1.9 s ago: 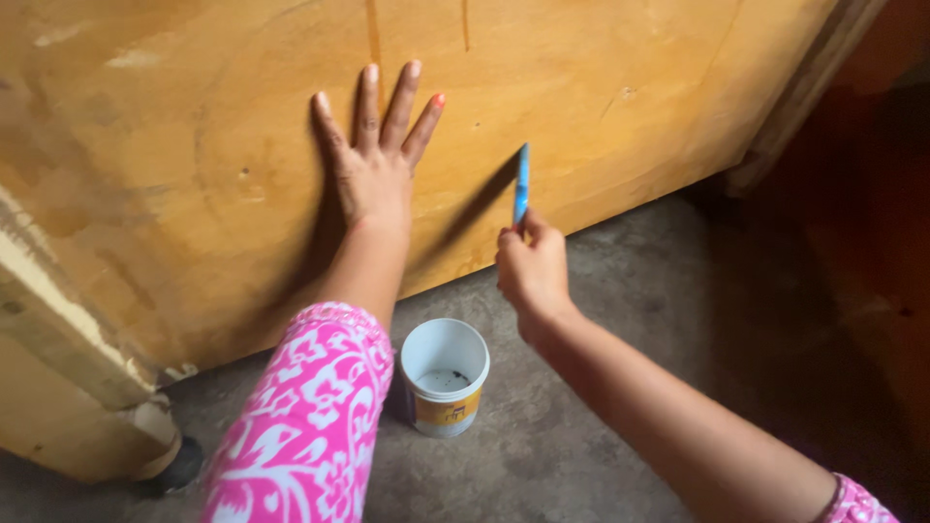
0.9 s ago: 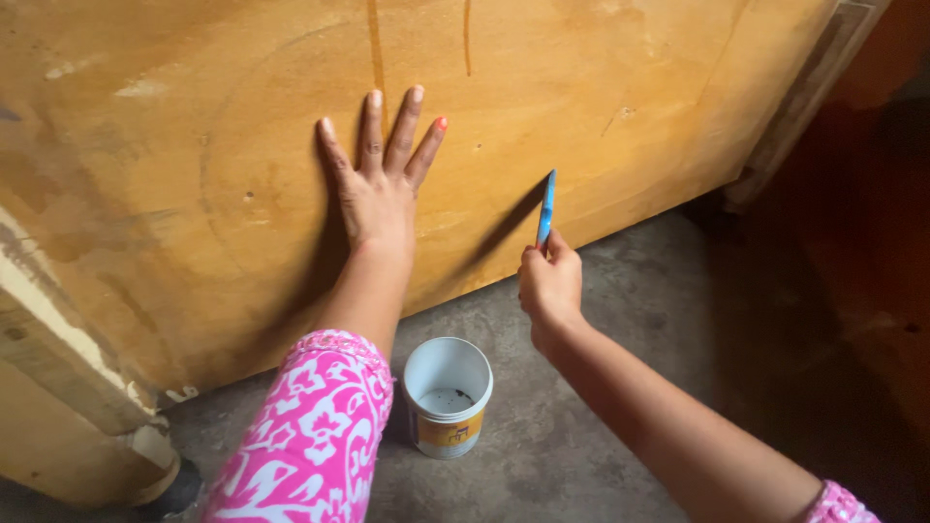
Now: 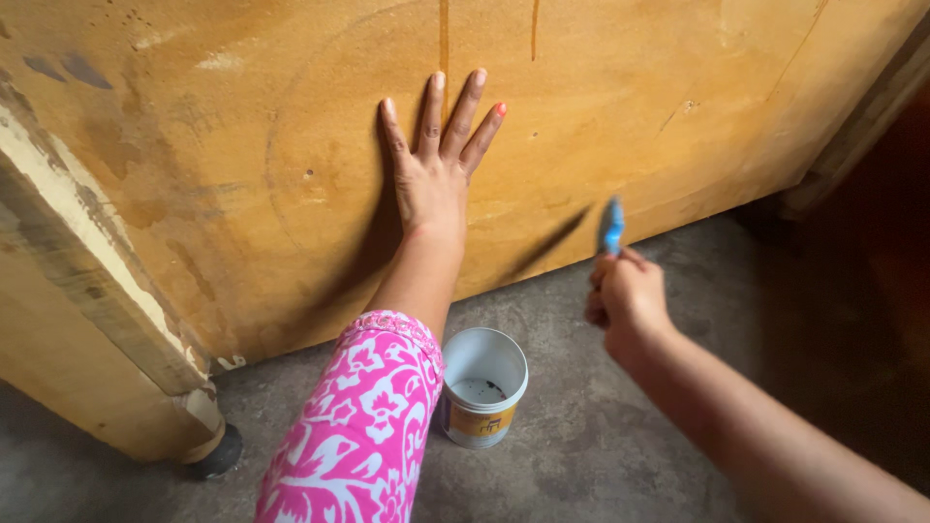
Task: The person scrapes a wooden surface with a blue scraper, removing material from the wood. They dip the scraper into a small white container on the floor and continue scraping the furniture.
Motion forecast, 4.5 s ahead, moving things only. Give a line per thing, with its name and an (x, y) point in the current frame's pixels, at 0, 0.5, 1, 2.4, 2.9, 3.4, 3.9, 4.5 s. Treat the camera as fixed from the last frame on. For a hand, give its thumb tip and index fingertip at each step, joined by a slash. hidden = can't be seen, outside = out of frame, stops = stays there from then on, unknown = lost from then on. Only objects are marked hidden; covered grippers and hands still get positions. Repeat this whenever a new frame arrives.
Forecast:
blue scraper: (612, 234) (624, 201) (615, 194) (615, 237) (593, 196) (571, 212) (598, 205) (583, 185)
right hand: (602, 271)/(598, 253) (606, 239)/(601, 231) (614, 259)/(601, 245) (611, 271)/(613, 264) (585, 261)/(583, 221) (564, 264)/(559, 234) (593, 250)/(584, 234) (566, 242)/(562, 214)

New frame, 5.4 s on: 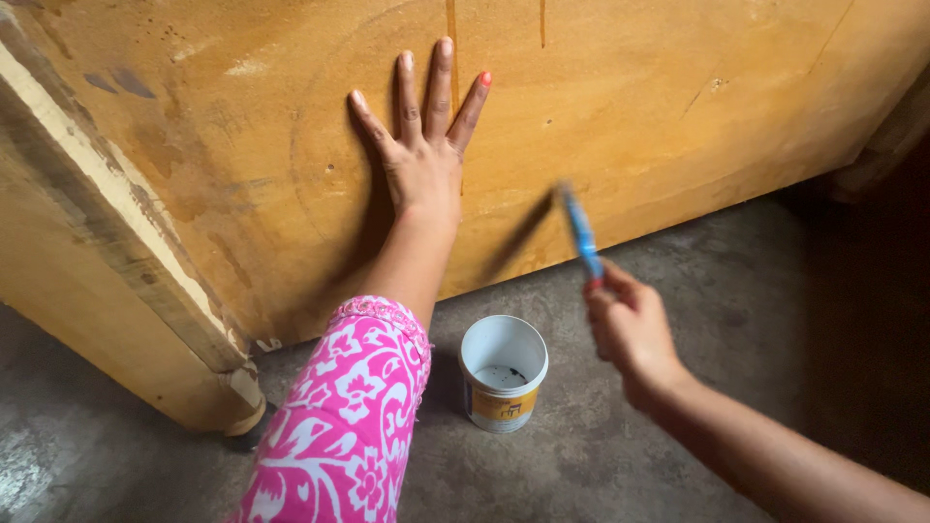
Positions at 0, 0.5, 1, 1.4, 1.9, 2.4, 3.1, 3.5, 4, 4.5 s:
blue scraper: (583, 237) (561, 242) (591, 201) (622, 204) (572, 241) (536, 243) (550, 221) (582, 202) (618, 221) (539, 240)
left hand: (422, 153)/(484, 67) (423, 150)/(482, 68) (421, 147)/(485, 70) (415, 150)/(483, 71) (418, 149)/(482, 70) (417, 148)/(480, 70) (428, 143)/(492, 75) (414, 157)/(464, 45) (390, 146)/(456, 56) (389, 150)/(458, 58)
right hand: (592, 294)/(583, 274) (574, 287)/(560, 272) (575, 246)/(568, 233) (618, 256)/(608, 227) (596, 286)/(576, 272) (558, 290)/(539, 272) (570, 273)/(559, 264) (579, 258)/(571, 245) (610, 268)/(603, 255) (559, 305)/(546, 284)

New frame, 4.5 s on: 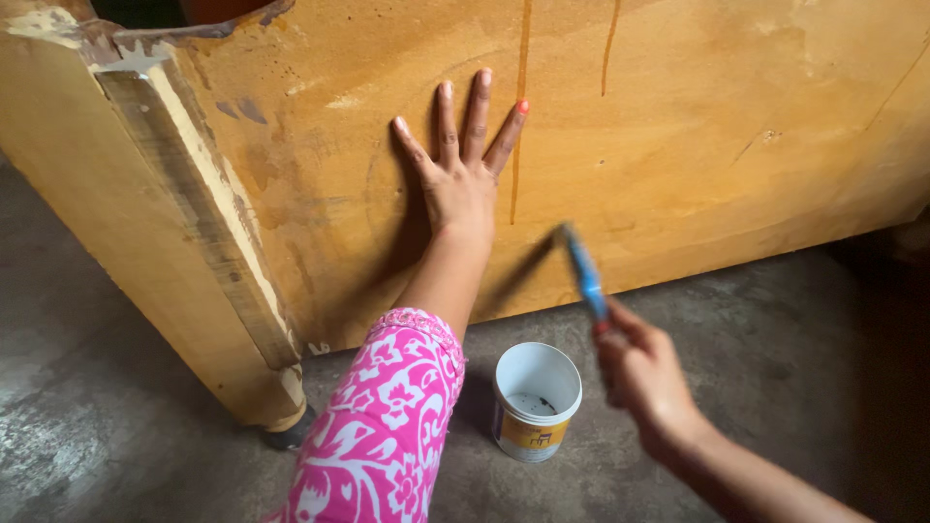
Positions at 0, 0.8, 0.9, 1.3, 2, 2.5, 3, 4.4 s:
blue scraper: (586, 275) (623, 288) (591, 306) (633, 301) (659, 272) (625, 277) (548, 297) (587, 278)
left hand: (449, 177)/(523, 99) (448, 176)/(525, 101) (447, 175)/(525, 101) (454, 179)/(524, 100) (449, 181)/(525, 98) (446, 177)/(523, 100) (445, 180)/(524, 101) (468, 174)/(519, 101)
right hand: (602, 340)/(590, 318) (626, 334)/(618, 325) (603, 356)/(589, 340) (639, 345)/(631, 333) (649, 315)/(640, 302) (629, 339)/(615, 306) (573, 358)/(557, 329) (601, 342)/(589, 316)

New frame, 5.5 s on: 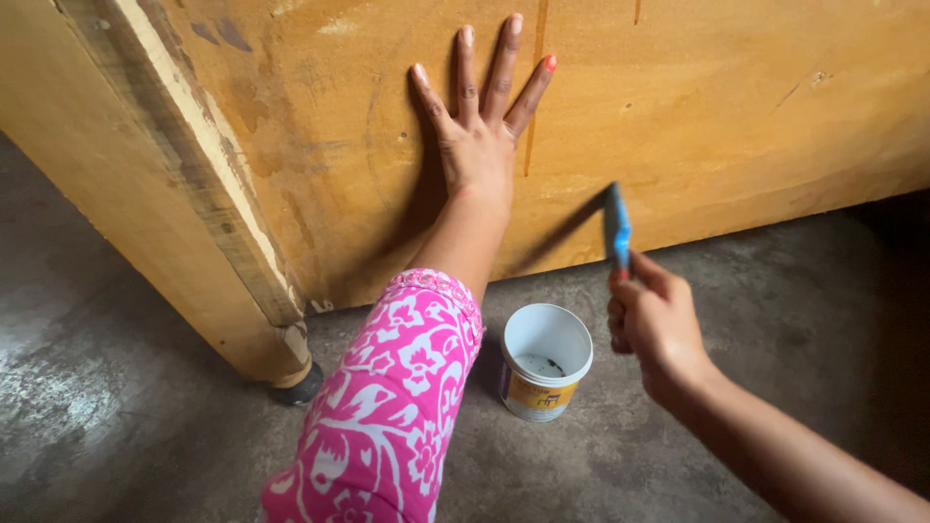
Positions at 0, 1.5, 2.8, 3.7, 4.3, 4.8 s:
blue scraper: (619, 232) (607, 237) (601, 253) (555, 285) (745, 242) (554, 304)
right hand: (617, 286)/(605, 272) (666, 300)/(649, 277) (652, 320)/(634, 280) (595, 342)/(572, 315) (758, 284)/(746, 271) (584, 346)/(570, 333)

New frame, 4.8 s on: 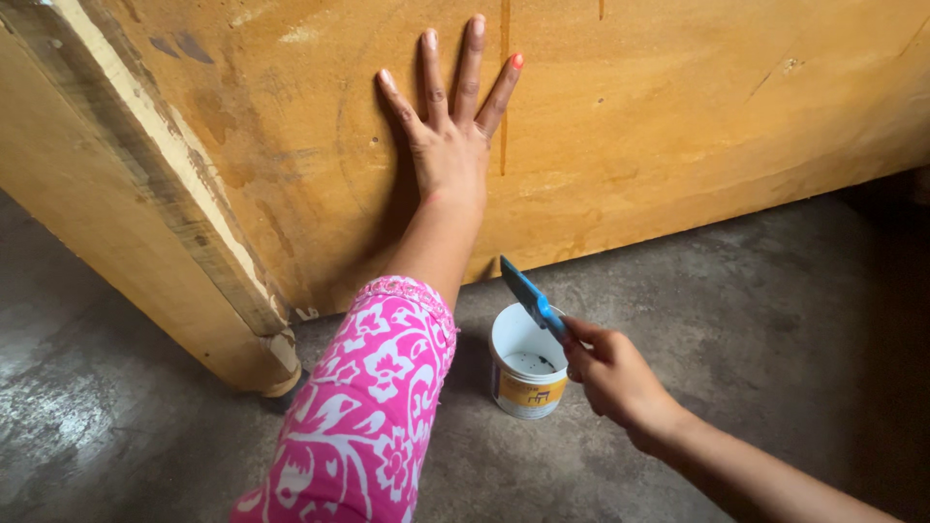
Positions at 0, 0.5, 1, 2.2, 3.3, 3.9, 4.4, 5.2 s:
blue scraper: (535, 302) (700, 231) (558, 283) (706, 240) (583, 270) (661, 266) (582, 280) (567, 272)
left hand: (449, 132)/(520, 49) (444, 131)/(518, 48) (454, 132)/(521, 52) (453, 137)/(515, 59) (471, 143)/(553, 78) (471, 144)/(556, 80) (458, 169)/(556, 129) (461, 170)/(555, 133)
right hand: (565, 343)/(552, 330) (705, 275)/(697, 259) (594, 336)/(581, 311) (724, 288)/(710, 274) (606, 321)/(595, 312) (679, 310)/(670, 303) (609, 336)/(595, 315) (607, 324)/(601, 308)

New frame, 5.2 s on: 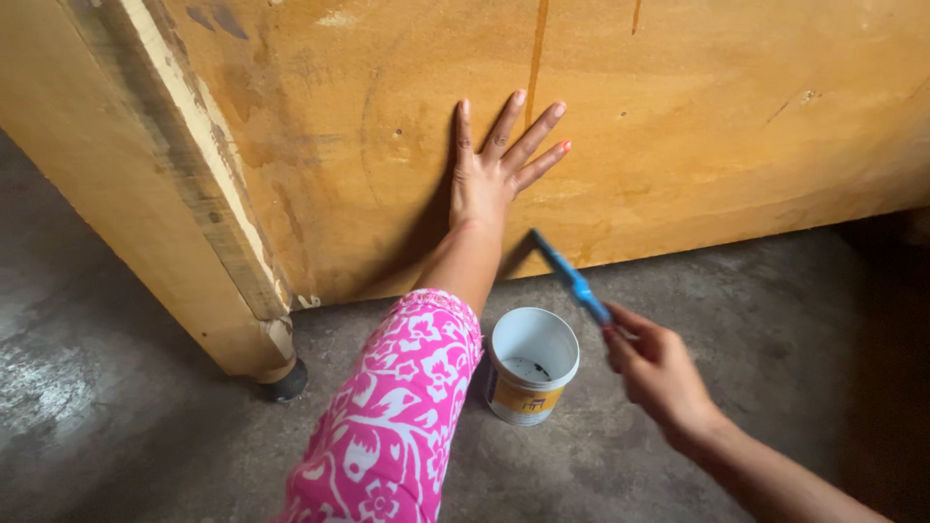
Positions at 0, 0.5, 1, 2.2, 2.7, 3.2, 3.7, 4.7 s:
blue scraper: (573, 279) (676, 228) (636, 257) (657, 242) (672, 236) (616, 246) (576, 262) (676, 254)
right hand: (610, 333)/(603, 317) (654, 266)/(654, 248) (639, 316)/(632, 301) (645, 290)/(641, 279) (666, 300)/(661, 274) (636, 313)/(628, 276) (593, 326)/(582, 297) (670, 291)/(663, 276)

